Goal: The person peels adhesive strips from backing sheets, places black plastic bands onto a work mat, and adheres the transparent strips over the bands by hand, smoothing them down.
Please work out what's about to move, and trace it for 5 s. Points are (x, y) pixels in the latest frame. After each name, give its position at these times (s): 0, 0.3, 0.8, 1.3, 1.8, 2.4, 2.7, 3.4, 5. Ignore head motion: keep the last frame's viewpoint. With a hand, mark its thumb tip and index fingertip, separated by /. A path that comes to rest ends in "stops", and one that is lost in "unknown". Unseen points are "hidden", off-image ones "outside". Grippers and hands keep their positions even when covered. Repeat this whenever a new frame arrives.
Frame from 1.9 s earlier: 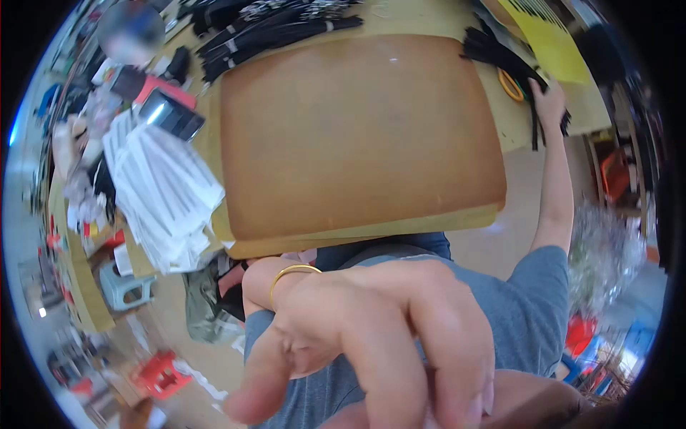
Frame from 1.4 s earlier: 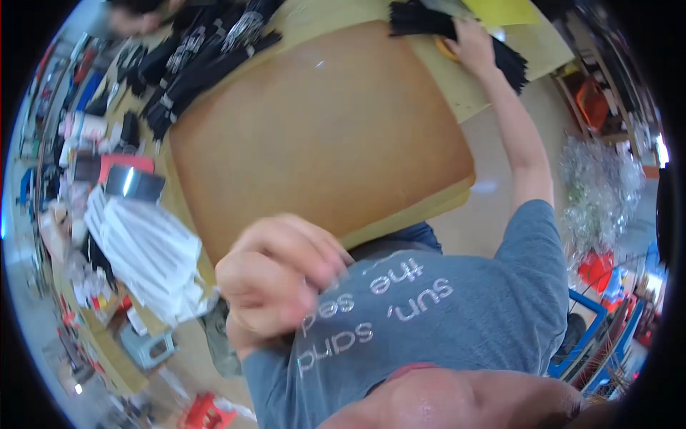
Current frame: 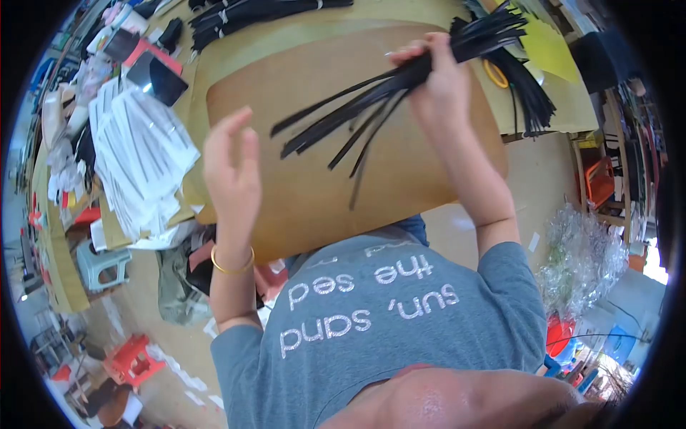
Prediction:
bunch of black plastic bands: (407, 77) (339, 122) (308, 174) (326, 173) stops
black plastic band: hidden hidden (295, 146) (301, 86) (293, 60) (302, 58) stops
transparent adhesive strip: hidden hidden hidden hidden (120, 152) (136, 162) (221, 142) (314, 142) (276, 32)
white backing sheet: hidden hidden hidden hidden (120, 152) (136, 162) (221, 142) (314, 142) hidden
left hand: (270, 137)/(255, 117) (304, 170)/(274, 122) (314, 197)/(292, 150) (216, 155)/(199, 136) (127, 132)/(120, 143) (112, 167)/(122, 162) (134, 206)/(131, 192) (307, 116)/(306, 100) (312, 46)/outside
right hand: (445, 36)/(430, 36) (363, 97)/(339, 98) (351, 157)/(353, 148) (327, 80)/(317, 77) (324, 55)/(308, 49) (232, 142)/(226, 133) (328, 100)/(310, 90) (344, 118)/(327, 95) outside

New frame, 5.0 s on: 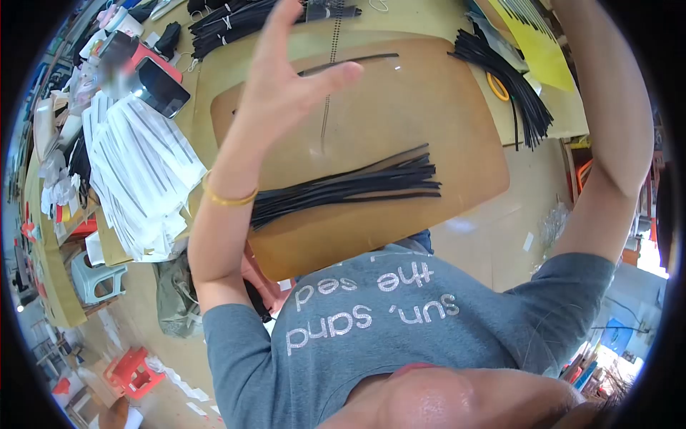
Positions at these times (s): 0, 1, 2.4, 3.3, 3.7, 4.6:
transparent adhesive strip: (333, 59) (313, 42) (317, 83) (316, 72) (315, 73) (303, 76)
left hand: (346, 68)/(305, 4) (215, 93)/(214, 100) (234, 106)/(233, 112) (240, 95)/(237, 105) stops
right hand: outside (402, 1)/outside (386, 59)/(387, 55) (379, 51)/(383, 50) (380, 56)/(382, 54) (373, 70)/(343, 65)

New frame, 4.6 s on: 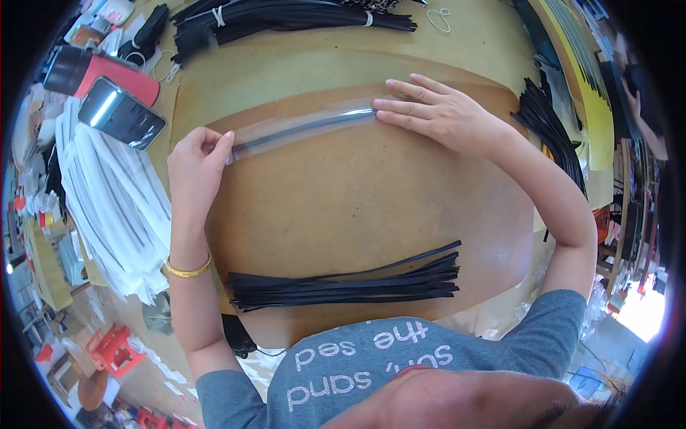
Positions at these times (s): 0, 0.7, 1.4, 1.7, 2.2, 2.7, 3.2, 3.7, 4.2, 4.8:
black plastic band: (319, 123) (319, 123) (319, 123) (344, 119) (331, 123) stops
black plastic band: hidden hidden hidden hidden (358, 253) (333, 242) (334, 165) (332, 151) (334, 180) (334, 180)
transparent adhesive strip: (319, 123) (323, 122) (326, 122) (344, 122) (331, 123) stops
transparent adhesive strip: hidden hidden hidden hidden hidden hidden hidden hidden (237, 375) (324, 373)
left hand: (229, 134)/(219, 146) (231, 136)/(223, 145) (232, 137)/(217, 139) (286, 141)/(280, 126) (203, 166)/(203, 155) (263, 281)/(260, 272) (190, 192)/(185, 190) (90, 184)/(88, 188) (230, 375)/(213, 366) (320, 393)/(325, 360)
right hand: (419, 126)/(380, 114) (323, 199)/(297, 135) (283, 191)/(260, 142) (342, 124)/(340, 117) (487, 111)/(486, 107) (408, 252)/(405, 248) (411, 175)/(407, 175) (401, 161)/(397, 151) (333, 329)/(297, 196) (399, 349)/(387, 327)

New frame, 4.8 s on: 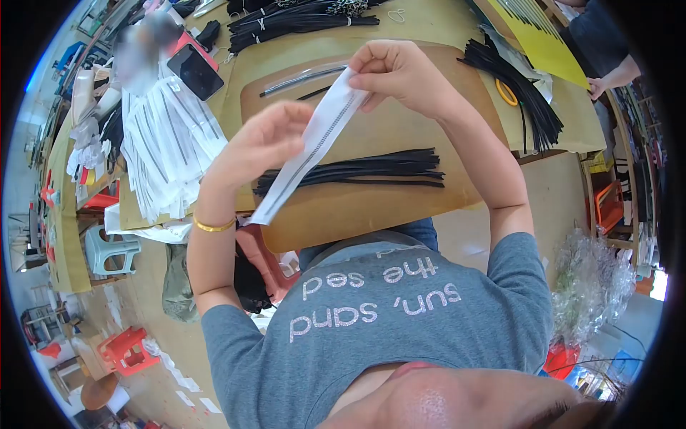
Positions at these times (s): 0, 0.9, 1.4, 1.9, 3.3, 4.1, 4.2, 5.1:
black plastic band: (319, 91) (319, 91) (319, 91) (319, 91) (319, 91) (337, 89) stops
transparent adhesive strip: (316, 148) (312, 167) (345, 64) (378, 29) (341, 91) (350, 109) (349, 107) (349, 103)
white backing sheet: (316, 148) (299, 156) (330, 144) (231, 285) hidden hidden hidden hidden
left hand: (309, 129)/(315, 116) (325, 105)/(318, 99) (282, 150)/(281, 161) (214, 191)/(203, 176) (253, 106)/(257, 113) (278, 129)/(277, 128) (278, 122)/(277, 122) (280, 116)/(279, 113)
right hand: (350, 80)/(345, 78) (343, 110)/(316, 70) (404, 44)/(388, 28) outside (427, 66)/(423, 59) (418, 83)/(420, 81) (417, 82)/(418, 79) (419, 78)/(422, 76)

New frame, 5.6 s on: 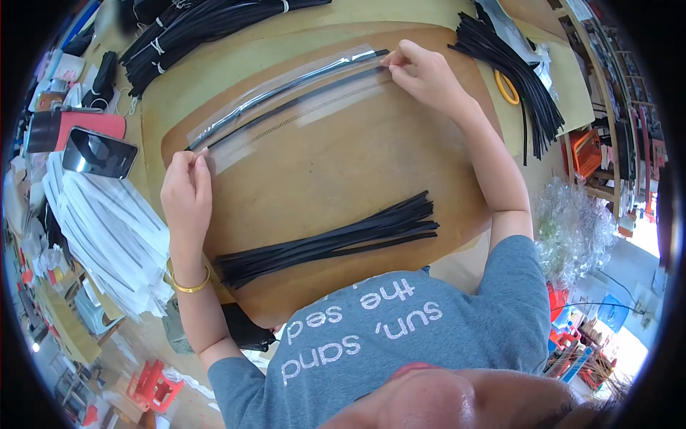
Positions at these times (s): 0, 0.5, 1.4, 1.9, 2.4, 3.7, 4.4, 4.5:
black plastic band: (292, 103) (284, 115) stops
transparent adhesive strip: (295, 119) (289, 113) (288, 118) (300, 105) (293, 112) (288, 118) (276, 122) (275, 122)
right hand: (394, 67)/(396, 64) (378, 65)/(382, 61) (376, 71)/(377, 70) (373, 74)/(378, 70) (373, 65)/(378, 63) (366, 67)/(369, 63) (361, 91)/(315, 95) (361, 91)/(314, 94)

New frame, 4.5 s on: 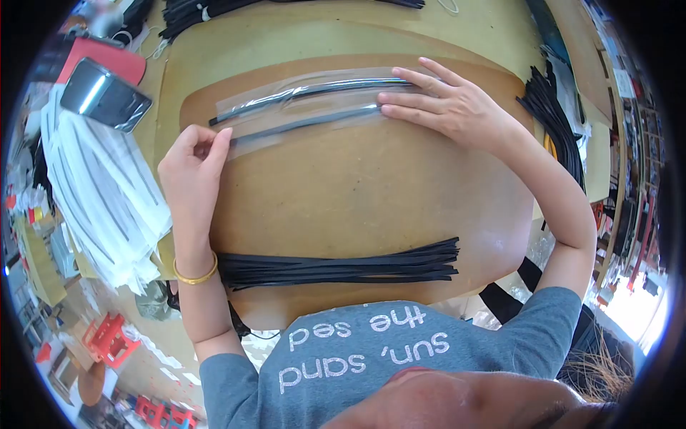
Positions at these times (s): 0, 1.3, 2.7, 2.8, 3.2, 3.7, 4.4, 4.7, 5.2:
black plastic band: (325, 118) (340, 112) (347, 97) stops
black plastic band: hidden hidden (346, 209) (350, 183) (343, 147) (386, 151) stops
transparent adhesive strip: (325, 118) (334, 112) (343, 94) stops
adhesive strip on white backing: hidden hidden hidden hidden hidden (159, 251) (286, 199) (288, 206) (309, 285)
left hand: (226, 131)/(214, 145) (257, 135)/(249, 120) (237, 231)/(231, 220) (193, 199)/(183, 189) (81, 161)/(70, 173) (154, 244)/(147, 233) (295, 197)/(301, 178) (294, 208)/(304, 184) (316, 289)/(336, 265)
right hand: (430, 118)/(385, 105) (332, 126)/(324, 113) (395, 221)/(374, 221) (395, 200)/(372, 197) (385, 163)/(368, 157) (413, 335)/(408, 318) (387, 306)/(383, 311) (392, 292)/(387, 298) (470, 360)/(471, 338)

